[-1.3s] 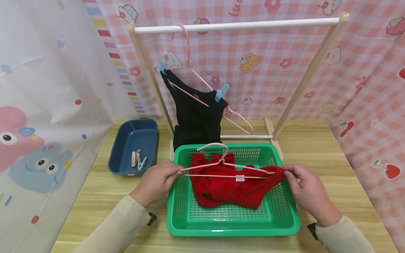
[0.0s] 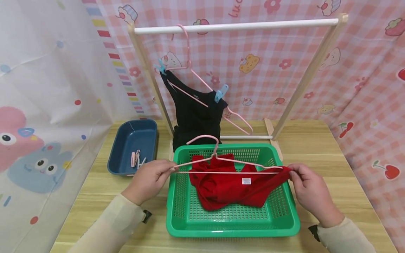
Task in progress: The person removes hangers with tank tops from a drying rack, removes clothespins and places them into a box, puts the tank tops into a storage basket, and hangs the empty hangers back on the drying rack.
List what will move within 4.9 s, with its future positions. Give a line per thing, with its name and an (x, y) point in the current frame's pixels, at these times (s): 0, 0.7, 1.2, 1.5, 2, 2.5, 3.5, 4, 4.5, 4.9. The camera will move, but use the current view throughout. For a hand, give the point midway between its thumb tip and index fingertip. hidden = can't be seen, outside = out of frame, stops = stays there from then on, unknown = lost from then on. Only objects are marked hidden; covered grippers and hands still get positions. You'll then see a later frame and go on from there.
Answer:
pink wire hanger: (217, 164) (215, 163) (214, 159) (216, 158) (235, 150) (255, 133) (327, 146) (335, 144) (332, 134) (370, 131)
left hand: (177, 168) (176, 165) (175, 164) (178, 164) (190, 155) (202, 137) (253, 145) (266, 145) (267, 138) (290, 138)
right hand: (283, 168) (283, 169) (279, 170) (274, 172) (267, 177) (262, 177) (261, 179) stops

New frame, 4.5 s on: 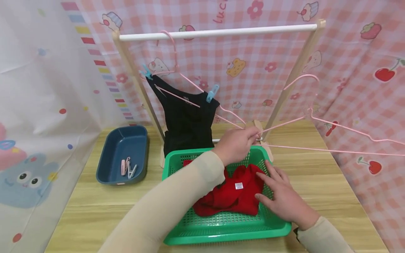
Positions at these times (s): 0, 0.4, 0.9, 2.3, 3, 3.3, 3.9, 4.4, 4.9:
pink wire hanger: (316, 134) (350, 129) (347, 84) (311, 75) (311, 88) (309, 89) (294, 86) (282, 86) (282, 86)
left hand: (256, 139) (277, 139) (280, 109) (258, 96) (254, 96) (252, 95) (263, 94) (258, 119) (207, 147)

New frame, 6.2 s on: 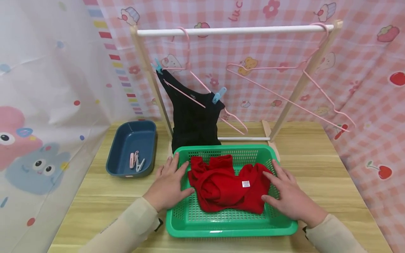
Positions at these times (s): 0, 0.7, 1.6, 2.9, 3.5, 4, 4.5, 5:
pink wire hanger: (190, 87) (190, 87) (188, 87) (218, 77) (231, 94) (240, 108) (240, 122) (239, 139)
black tank top: (195, 117) (195, 117) (191, 117) (208, 112) (217, 120) (220, 128) (222, 138) (223, 144)
blue clothespin: (158, 67) (158, 67) (156, 66) (178, 52) (188, 69) (194, 82) (193, 102) (192, 122)
blue clothespin: (220, 95) (220, 95) (216, 97) (257, 94) (275, 112) (285, 126) (286, 139) (283, 148)
right hand: (258, 181) (255, 160) (218, 120) (255, 121) (273, 139) (280, 150) (285, 163) (282, 169)

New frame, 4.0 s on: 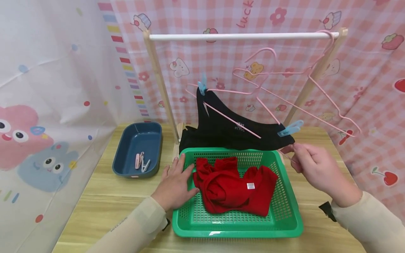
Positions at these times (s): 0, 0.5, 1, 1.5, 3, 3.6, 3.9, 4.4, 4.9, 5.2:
pink wire hanger: (246, 111) (246, 125) (245, 141) (239, 159) (243, 170) (245, 172) (245, 172) (245, 175) stops
black tank top: (227, 130) (228, 140) (229, 146) (229, 155) (229, 156) (231, 157) (230, 157) (230, 160) (229, 158) (230, 155)
blue clothespin: (202, 85) (201, 104) (200, 124) (194, 149) (196, 163) (198, 166) (199, 167) stops
blue clothespin: (290, 129) (292, 142) (289, 151) (283, 163) (286, 172) (288, 173) (287, 175) (287, 177) (289, 178) (291, 178)
right hand: (285, 153) (290, 166) (286, 172) (285, 181) (284, 183) (286, 184) (286, 185) (286, 186) stops

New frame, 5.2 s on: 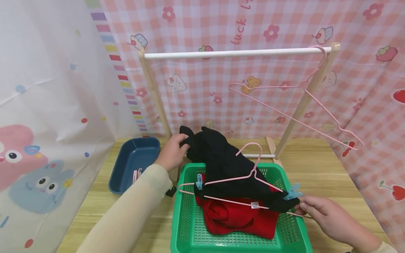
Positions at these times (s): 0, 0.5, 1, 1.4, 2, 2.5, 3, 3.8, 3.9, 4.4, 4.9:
pink wire hanger: (247, 190) (250, 188) (248, 194) (248, 197) stops
black tank top: (229, 169) (229, 169) (228, 176) (229, 178) (230, 179) (230, 180) (229, 181) (230, 184) (230, 185) (230, 190) (230, 195)
blue clothespin: (199, 182) (201, 179) (198, 189) (198, 193) stops
left hand: (190, 143) (193, 146) (194, 169) (194, 176) (203, 156) (201, 165) (198, 165) (210, 171) (207, 173) (202, 184) (196, 191)

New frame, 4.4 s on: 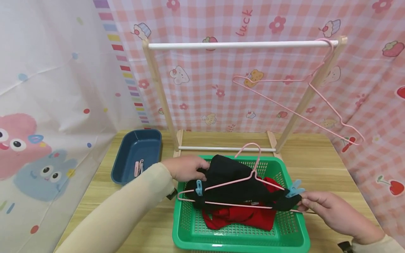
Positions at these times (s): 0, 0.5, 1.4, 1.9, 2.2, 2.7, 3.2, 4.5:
pink wire hanger: (248, 190) (247, 191) (246, 188) (242, 182) (241, 181) (238, 176) (236, 176) (235, 180)
blue clothespin: (199, 188) (198, 189) (198, 183) (196, 178) (193, 177) (189, 173) (186, 175) (188, 184)
blue clothespin: (295, 189) (293, 190) (292, 187) (287, 184) (285, 180) (281, 172) (277, 172) (275, 172)
left hand: (204, 177) (197, 183) (200, 166) (199, 173) (197, 178) (193, 173) (190, 173) (193, 179)
right hand: (293, 200) (291, 201) (290, 198) (287, 194) (284, 190) (280, 179) (276, 179) (275, 181)

